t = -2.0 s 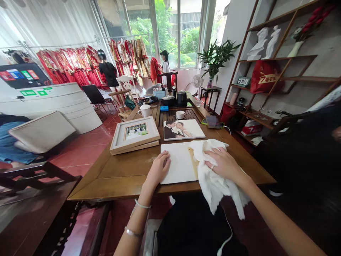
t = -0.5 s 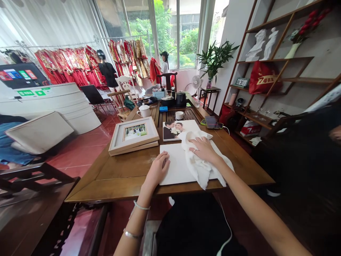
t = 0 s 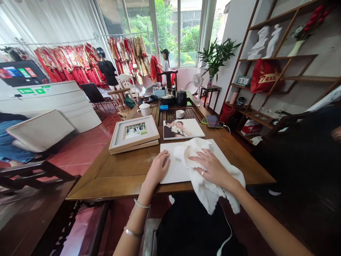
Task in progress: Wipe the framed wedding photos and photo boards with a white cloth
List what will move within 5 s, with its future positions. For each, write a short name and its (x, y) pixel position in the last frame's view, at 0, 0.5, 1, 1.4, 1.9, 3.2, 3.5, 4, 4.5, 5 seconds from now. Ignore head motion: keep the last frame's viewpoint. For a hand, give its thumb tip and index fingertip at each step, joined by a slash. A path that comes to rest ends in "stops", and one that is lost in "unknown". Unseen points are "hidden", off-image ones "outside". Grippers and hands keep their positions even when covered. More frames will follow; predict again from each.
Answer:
white cloth: (209, 172) (210, 157) (207, 167) (214, 177) (196, 157) (184, 162) (194, 176) (182, 166) (193, 184) (212, 162)
right hand: (196, 167)/(188, 159) (198, 147)/(197, 142) (192, 161)/(186, 154) (199, 166)/(194, 158) (185, 150)/(183, 145) (173, 156)/(168, 148) (178, 173)/(173, 165) (168, 156)/(168, 149) (179, 180)/(172, 172) (202, 150)/(200, 143)

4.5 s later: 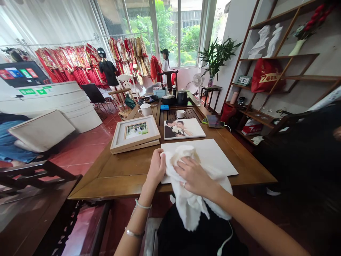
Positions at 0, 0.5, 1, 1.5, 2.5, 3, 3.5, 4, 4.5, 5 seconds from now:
white cloth: (194, 183) (213, 162) (218, 172) (218, 161) (223, 169) (212, 158) (218, 178) (201, 159) (204, 175) (197, 162)
left hand: (162, 154)/(165, 153) (173, 162)/(173, 155) stops
right hand: (180, 180)/(173, 171) (203, 150)/(201, 143) (204, 158)/(205, 151) (208, 149)/(210, 143) (212, 155)/(214, 148) (201, 146)/(203, 142) (205, 166)/(202, 158) (187, 147)/(185, 142) (190, 171)/(182, 164) (185, 152)/(182, 146)

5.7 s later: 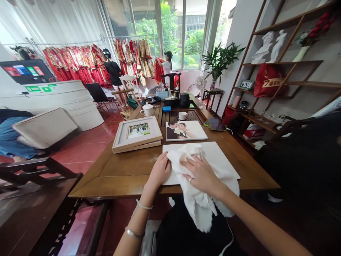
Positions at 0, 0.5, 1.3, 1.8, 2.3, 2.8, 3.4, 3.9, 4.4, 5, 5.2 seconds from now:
white cloth: (201, 181) (184, 167) (211, 171) (213, 157) (223, 179) (216, 158) (225, 181) (209, 158) (214, 175) (201, 160) (196, 157)
left hand: (170, 161)/(175, 156) (164, 156)/(165, 153) (173, 162)/(175, 155) (171, 160)/(175, 157) stops
right hand: (184, 173)/(180, 165) (168, 156)/(170, 149) (203, 160)/(201, 155) (206, 145)/(206, 140) (211, 165)/(211, 160) (206, 147)/(207, 142) (212, 168)/(211, 162) (197, 146)/(199, 142) (198, 170)/(195, 161) (188, 149)/(188, 145) (185, 149)/(185, 144)

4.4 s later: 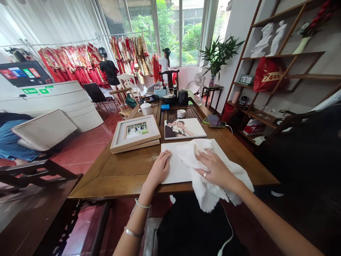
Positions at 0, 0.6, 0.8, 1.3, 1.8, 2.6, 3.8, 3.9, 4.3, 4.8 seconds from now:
white cloth: (212, 173) (199, 158) (194, 155) (202, 177) (189, 162) (192, 176) (215, 161) (216, 156) (222, 164) (227, 167)
left hand: (168, 160)/(174, 155) (167, 160)/(173, 155) (167, 159)/(173, 155) (169, 160)/(175, 157) (167, 160)/(172, 154) (166, 155)/(164, 147) (169, 158)/(170, 157) stops
right hand: (197, 168)/(193, 159) (187, 147)/(186, 143) (184, 147)/(183, 142) (181, 186)/(180, 166) (178, 152)/(171, 140) (173, 168)/(171, 158) (206, 149)/(207, 148) (207, 143)/(209, 142) (211, 151)/(213, 150) (214, 153)/(215, 151)

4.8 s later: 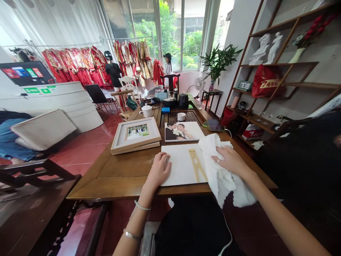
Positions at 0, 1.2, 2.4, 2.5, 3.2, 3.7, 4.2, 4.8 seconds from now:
white cloth: (226, 171) (213, 160) (195, 163) (191, 161) (198, 181) (182, 168) (198, 182) (214, 160)
left hand: (170, 162)/(171, 158) (169, 162)/(171, 158) (169, 162)/(171, 158) (169, 163)/(171, 158) (167, 162)/(171, 158) (163, 160)/(165, 158) (167, 159)/(165, 152) (169, 163)/(169, 155)
right hand: (214, 156)/(214, 155) (201, 149)/(199, 145) (185, 152)/(184, 149) (181, 151)/(180, 147) (182, 172)/(178, 163) (166, 160)/(165, 153) (187, 179)/(184, 173) (203, 149)/(201, 144)

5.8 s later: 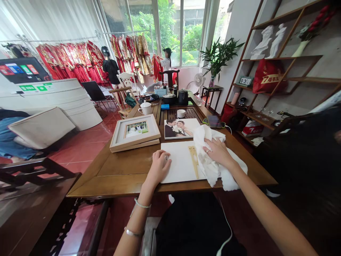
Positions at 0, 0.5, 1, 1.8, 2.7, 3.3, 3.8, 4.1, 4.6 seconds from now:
white cloth: (217, 156) (216, 173) (219, 156) (240, 166) (249, 165) stops
dark wedding photo board with white back: (197, 161) (197, 161) (197, 161) (194, 164) (188, 159) (176, 129) (188, 158) (168, 168) (135, 176)
left hand: (169, 160)/(171, 157) (169, 160)/(171, 157) (169, 160)/(170, 157) (188, 195)/(183, 167) (152, 186)/(160, 172) (172, 158)/(176, 156) (136, 166)/(138, 155) (131, 183)/(123, 176) (112, 194)/(95, 196)
right hand: (205, 146)/(203, 140) (201, 171)/(194, 162) (208, 146)/(205, 140) (227, 154)/(223, 149) (219, 161)/(220, 151) (211, 163)/(201, 156) (223, 159)/(217, 154) (198, 158)/(195, 158) (162, 161)/(168, 162)

